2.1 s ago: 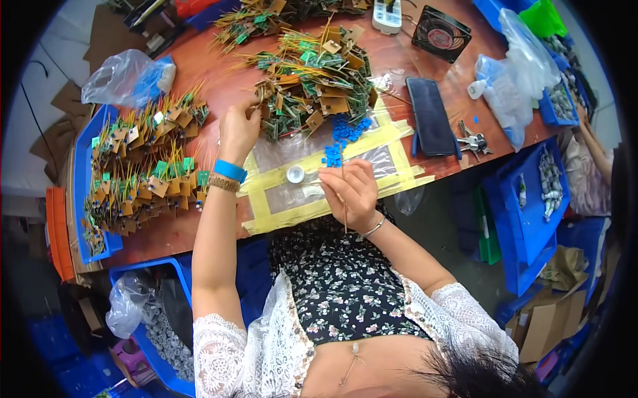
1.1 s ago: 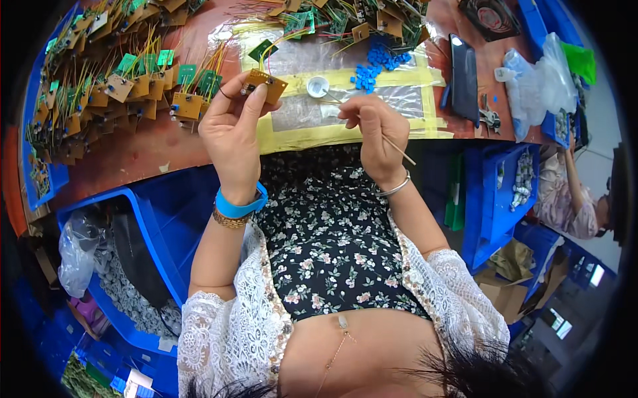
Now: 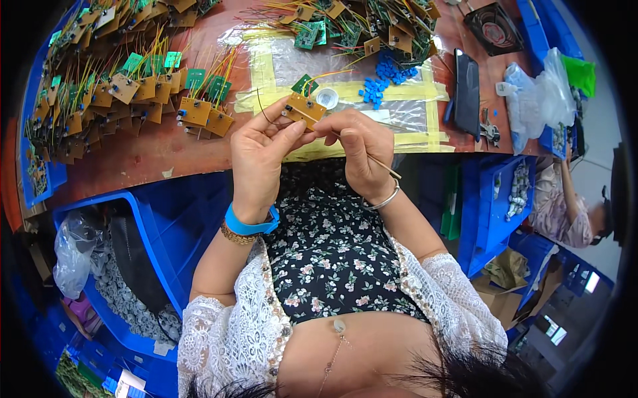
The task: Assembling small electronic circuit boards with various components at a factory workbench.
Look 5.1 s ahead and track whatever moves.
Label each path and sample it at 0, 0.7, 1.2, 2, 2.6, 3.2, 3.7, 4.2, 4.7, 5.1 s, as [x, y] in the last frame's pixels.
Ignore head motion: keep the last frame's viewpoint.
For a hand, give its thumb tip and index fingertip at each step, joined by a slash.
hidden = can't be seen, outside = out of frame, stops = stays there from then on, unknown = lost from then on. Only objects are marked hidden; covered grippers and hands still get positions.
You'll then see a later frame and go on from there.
thin wooden stick: [354, 147] [389, 111] [378, 121] [353, 143] [347, 136] [344, 141] [375, 133] [390, 125] [382, 132] [381, 134]
brown circuit board with wired green board: [304, 109] [288, 110] [297, 115] [310, 122] [315, 132] [308, 126] [194, 104] [188, 108] stops
small blue button cap: hidden [362, 94] [341, 112] [316, 126] [312, 127] hidden hidden hidden hidden hidden
left hand: [301, 122]/[295, 97] [287, 124]/[279, 97] [294, 128]/[287, 102] [309, 134]/[308, 107] [315, 139]/[317, 112] [306, 134]/[315, 115] [186, 102]/[187, 89] [303, 56]/[291, 38] [294, 49]/[289, 29] [287, 42]/[285, 24]
right hand: [347, 130]/[321, 129] [374, 99]/[376, 91] [349, 114]/[353, 102] [331, 127]/[331, 112] [328, 127]/[323, 111] [321, 131]/[316, 116] [349, 117]/[350, 103] [375, 109]/[377, 98] [363, 119]/[366, 106] [363, 120]/[365, 107]

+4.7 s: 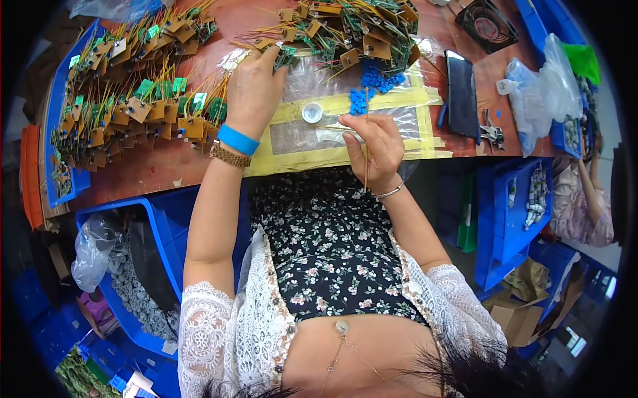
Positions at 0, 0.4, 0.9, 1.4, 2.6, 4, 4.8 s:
thin wooden stick: [367, 141] [365, 143] [358, 143] [354, 141] [376, 129] [329, 142] [329, 147]
brown circuit board with wired green board: [264, 46] [268, 49] [245, 107] [273, 122] [287, 124] [296, 137] [298, 134]
left hand: [284, 70]/[278, 52] [276, 65]/[273, 48] [237, 107]/[230, 92] [273, 129]/[263, 107] [284, 136]/[277, 111] unknown
right hand: [348, 131]/[348, 117] [348, 131]/[347, 119] [346, 122]/[327, 123] [345, 122]/[326, 126] [349, 119]/[348, 110] [311, 134]/[306, 127] [308, 136]/[302, 129]

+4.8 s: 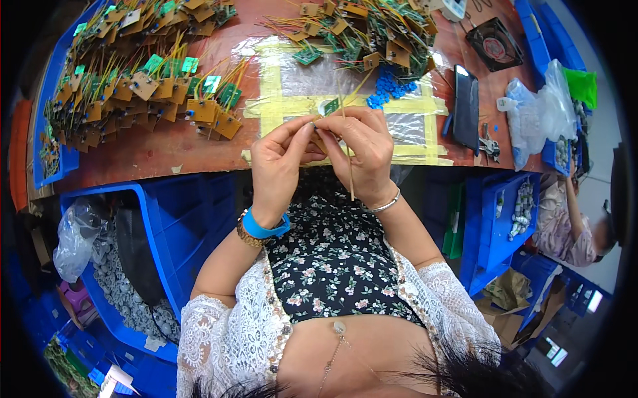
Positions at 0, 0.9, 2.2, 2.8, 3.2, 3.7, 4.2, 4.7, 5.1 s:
thin wooden stick: [347, 144] [376, 135] [373, 146] [354, 155] [387, 159] [382, 110] [348, 149] stops
brown circuit board with wired green board: [318, 127] [199, 103] stops
brown circuit board with wired green board: hidden hidden [290, 114] [311, 119] [301, 117] [307, 120] [318, 129] [319, 137] [319, 137]
small blue button cap: hidden hidden hidden hidden hidden [376, 104] [350, 115] [318, 128] [316, 129]
left hand: [310, 130]/[318, 115] [305, 94]/[306, 73] [288, 122]/[281, 101] [305, 130]/[299, 105] [297, 128]/[290, 104] [302, 131]/[296, 108] [313, 138]/[314, 117] [315, 140]/[318, 118] [315, 137]/[320, 119]
right hand: [326, 131]/[324, 123] [360, 120]/[359, 110] [368, 121]/[344, 128] [342, 139]/[323, 136] [363, 130]/[362, 121] [372, 103]/[373, 93] [327, 138]/[326, 130] [330, 132]/[332, 123] [329, 131]/[332, 123]

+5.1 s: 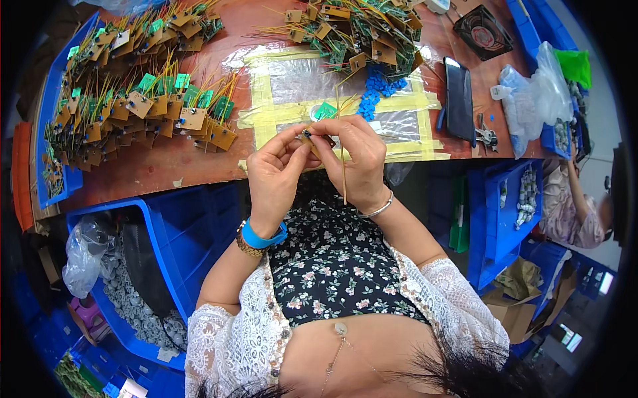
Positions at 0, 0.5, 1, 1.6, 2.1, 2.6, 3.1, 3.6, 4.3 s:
thin wooden stick: [343, 151] [332, 155] [360, 139] [382, 151] [361, 139] [364, 147] [344, 150] [401, 130] [362, 158]
brown circuit board with wired green board: [311, 142] [301, 134] [189, 118] [183, 120] stops
brown circuit board with wired green board: hidden hidden hidden hidden [271, 107] [285, 126] [303, 127] [292, 125] [307, 133]
left hand: [307, 143]/[310, 124] [295, 136]/[302, 126] [177, 117]/[169, 105] [327, 57]/[325, 53] [265, 110]/[259, 99] [270, 126]/[266, 112] [296, 135]/[293, 116] [287, 134]/[280, 113] [302, 140]/[299, 118]
right hand: [321, 135]/[322, 128] [310, 140]/[310, 131] [336, 126]/[337, 112] [362, 128]/[362, 115] [357, 115]/[337, 121] [361, 126]/[334, 129] [340, 135]/[317, 138] [379, 116]/[376, 108] [330, 139]/[332, 130]

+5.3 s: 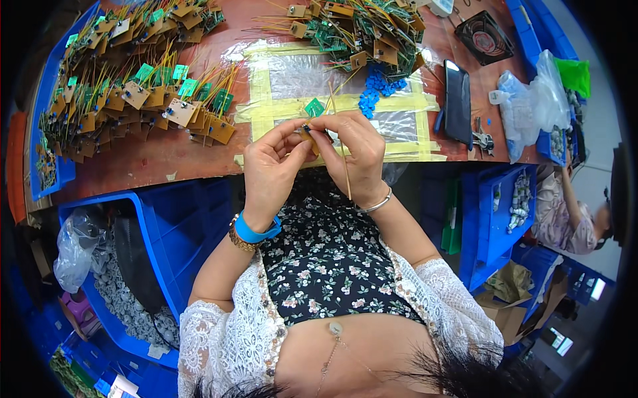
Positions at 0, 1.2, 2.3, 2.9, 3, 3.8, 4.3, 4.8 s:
thin wooden stick: [341, 147] [377, 146] [361, 170] [363, 137] [362, 136] [337, 147] [375, 118] [359, 115]
brown circuit board with wired green board: [310, 137] [172, 115] stops
brown circuit board with wired green board: hidden hidden hidden [261, 105] [265, 107] [297, 118] [290, 116] [288, 118]
small blue button cap: [307, 128] [162, 117] stops
small blue button cap: hidden hidden hidden hidden hidden hidden [362, 107] [343, 104]
left hand: [308, 140]/[311, 119] [316, 83]/[313, 66] [280, 63]/[280, 53] [254, 104]/[248, 90] [256, 106]/[252, 91] [294, 129]/[289, 104] [288, 129]/[280, 103] [284, 129]/[278, 104]
right hand: [320, 131]/[320, 124] [351, 127]/[357, 117] [339, 139]/[337, 123] [349, 114]/[333, 123] [352, 115]/[334, 123] [318, 135]/[309, 133] [367, 111]/[366, 100] [351, 108]/[349, 96]

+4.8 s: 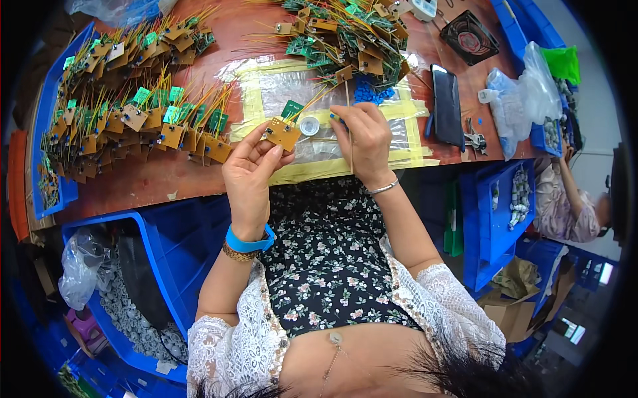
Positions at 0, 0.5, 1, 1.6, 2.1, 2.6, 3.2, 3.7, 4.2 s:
thin wooden stick: [350, 127] [320, 158] [328, 156] [330, 160] [336, 174] [282, 165] [235, 158] [238, 160] [181, 30]
brown circuit board with wired green board: [282, 134] [293, 147] [293, 150] [297, 154] [258, 143] [179, 132] [198, 117] [205, 115] hidden
small blue button cap: [334, 117] [315, 130] [293, 145] [292, 145] hidden hidden hidden hidden hidden
bunch of wired circuit boards: [204, 145] [204, 145] [204, 145] [204, 145] [204, 145] [204, 145] [210, 121] [217, 119] [157, 19]
left hand: [279, 146]/[271, 121] [291, 153]/[292, 130] [290, 155]/[290, 132] [294, 155]/[298, 134] [242, 142]/[246, 127] [168, 132]/[160, 122] [204, 123]/[192, 114] [211, 119]/[202, 105] [154, 13]/[153, 12]
right hand: [343, 121]/[339, 110] [306, 152]/[301, 146] [306, 146]/[304, 140] [305, 147]/[306, 142] [307, 150]/[307, 141] [251, 167]/[249, 134] [234, 156]/[224, 112] [239, 159]/[232, 107] [189, 30]/[163, 0]

